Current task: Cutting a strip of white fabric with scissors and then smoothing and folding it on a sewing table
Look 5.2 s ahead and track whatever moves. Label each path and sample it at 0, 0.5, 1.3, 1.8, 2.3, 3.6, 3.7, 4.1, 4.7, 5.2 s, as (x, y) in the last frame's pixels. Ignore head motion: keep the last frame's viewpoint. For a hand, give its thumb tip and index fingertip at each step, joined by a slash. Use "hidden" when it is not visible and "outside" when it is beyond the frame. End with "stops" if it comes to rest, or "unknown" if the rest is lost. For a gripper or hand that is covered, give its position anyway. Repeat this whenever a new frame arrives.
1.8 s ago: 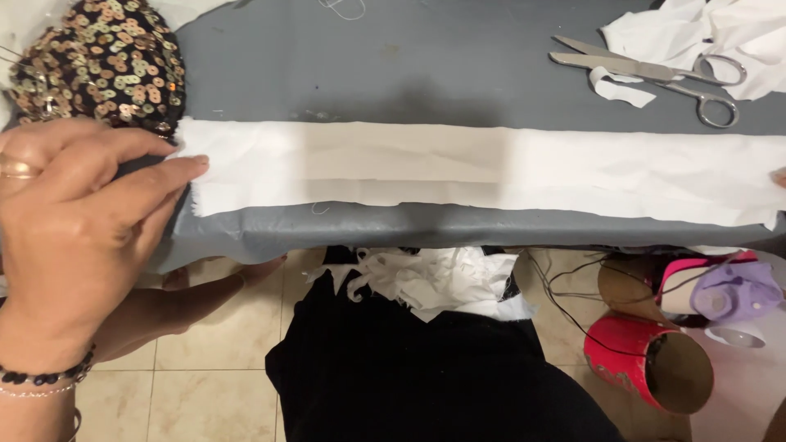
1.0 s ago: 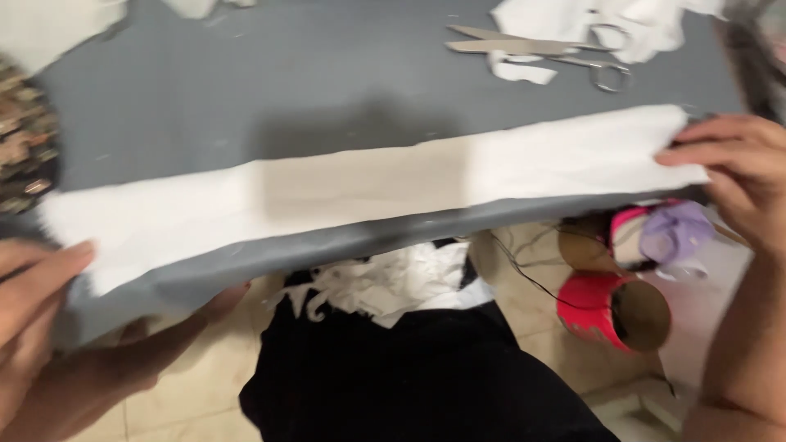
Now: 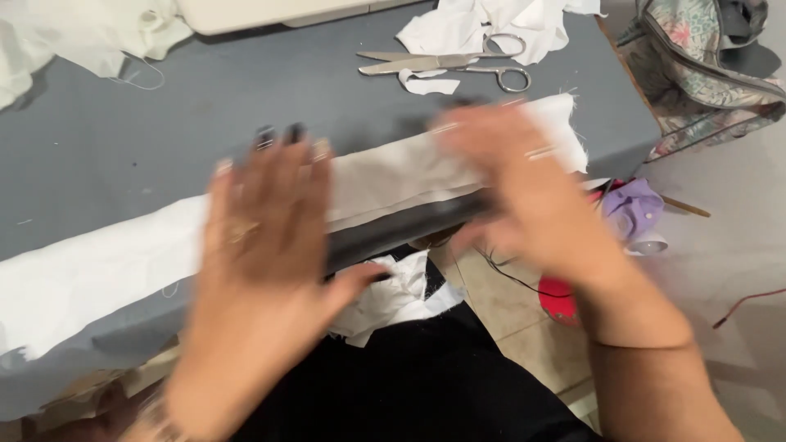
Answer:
long white fabric strip: (341, 196) (349, 194) (326, 197) (319, 200) (326, 201) (302, 184) (303, 181) (294, 227) (308, 214) (317, 202)
left hand: (388, 266)/(321, 153) (395, 288)/(363, 164) (389, 289)/(346, 168) (216, 318)/(178, 252) (62, 337)/(93, 277) outside outside (36, 275)/(20, 257) (67, 272)/(29, 233) (56, 275)/(45, 260)
right hand: (473, 240)/(434, 141) (441, 239)/(439, 117) (386, 256)/(355, 133) (411, 229)/(372, 161) (458, 184)/(442, 183) (6, 269)/outside (13, 266)/outside outside (21, 258)/outside outside

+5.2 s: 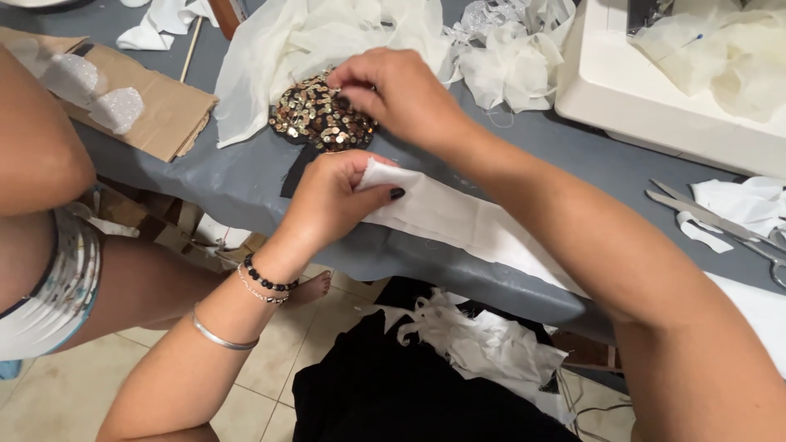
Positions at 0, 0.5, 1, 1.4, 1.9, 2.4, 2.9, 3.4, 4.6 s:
long white fabric strip: (540, 255) (542, 255) (552, 258) (542, 258) (520, 253) (554, 256) (578, 240) (565, 237) (575, 247)
thin silver sewing pin: hidden hidden hidden hidden hidden (345, 54) (445, 223) (424, 186) (413, 203)
right hand: (344, 92)/(331, 80) (375, 58)/(371, 64) (387, 81)/(380, 79) (350, 93)/(355, 96) (354, 72)/(355, 71) (352, 55)/(365, 58) (454, 225)/(452, 216) (429, 190)/(433, 174) (426, 204)/(420, 204)

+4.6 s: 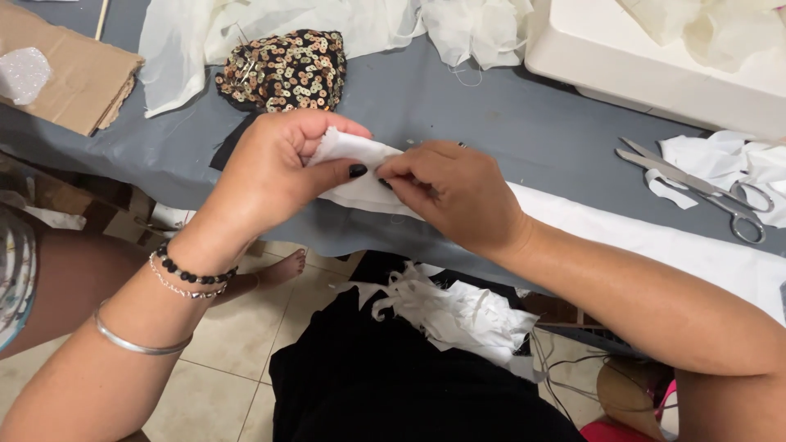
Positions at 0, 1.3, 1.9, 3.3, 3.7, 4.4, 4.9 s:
long white fabric strip: (547, 215) (550, 212) (545, 210) (532, 213) (535, 209) (540, 208) (537, 231)
left hand: (354, 169)/(368, 145) (373, 177)/(383, 130) (376, 179)/(382, 137) (476, 262)/(478, 186) (429, 206)/(460, 197) (462, 202)/(484, 194) (509, 302)/(530, 202)
right hand: (389, 176)/(383, 176) (403, 172)/(397, 172) (404, 174)/(396, 177) (534, 293)/(520, 223) (581, 237)/(550, 226) (565, 247)/(551, 233) (527, 296)/(556, 191)

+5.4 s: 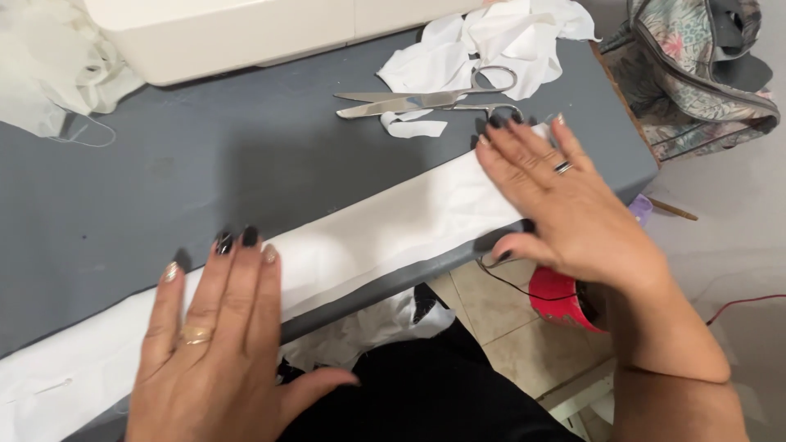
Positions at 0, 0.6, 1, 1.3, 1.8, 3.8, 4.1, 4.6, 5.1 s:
long white fabric strip: (313, 268) (303, 265) (294, 263) (279, 273) (258, 289) (239, 286) (298, 247) (291, 254) (279, 268)
dark-headed sewing pin: hidden hidden hidden hidden hidden hidden outside (274, 178) (489, 156)
left hand: (366, 367)/(268, 253) (491, 318)/(447, 195) (486, 316)/(448, 194) (482, 316)/(450, 196) (480, 311)/(449, 201) (404, 327)/(405, 370) (408, 261)/(406, 284) (465, 292)/(442, 197) (489, 279)/(447, 198)
right hand: (494, 249)/(478, 146) (527, 146)/(547, 139) (531, 122)/(548, 129) (531, 129)/(552, 125) (501, 250)/(473, 158) outside outside (291, 152)/(290, 149) (499, 151)/(490, 149)

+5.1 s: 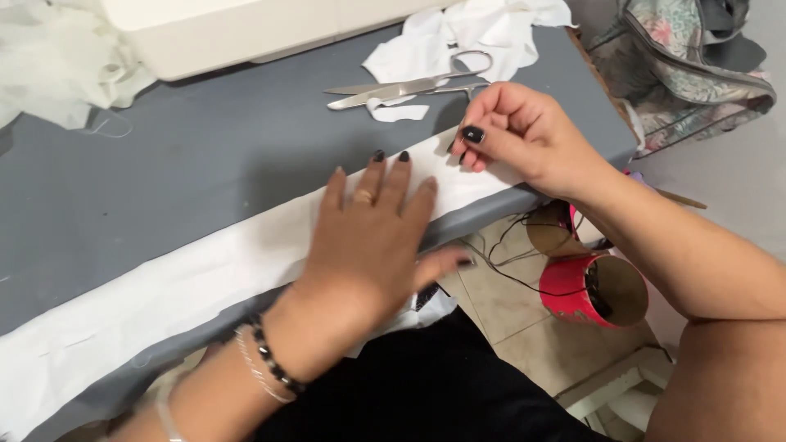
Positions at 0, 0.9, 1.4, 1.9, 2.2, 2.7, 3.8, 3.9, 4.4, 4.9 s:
long white fabric strip: (276, 246) (318, 246) (313, 242) (310, 247) (308, 239) (288, 254) (231, 254) (247, 251) (247, 253) (260, 272)
dark-headed sewing pin: (458, 138) (455, 171) (447, 171) (455, 169) (454, 164) (451, 174) (385, 186) (378, 188) (378, 188) hidden
left hand: (468, 253)/(430, 183) (415, 181)/(421, 172) (421, 173)/(427, 166) (422, 171)/(429, 169) (416, 171)/(426, 174) (408, 173)/(410, 168) (236, 332)/(178, 267) (322, 340)/(224, 236) (311, 351)/(240, 249) (315, 367)/(245, 275)
right hand: (470, 134)/(463, 133) (461, 164)/(461, 156) (455, 172)/(458, 167) (466, 167)/(466, 165) (464, 165)/(462, 162) (464, 173)/(457, 165) (367, 305)/(327, 210) (306, 345)/(261, 203) (330, 330)/(268, 223) (172, 286)/(136, 244)

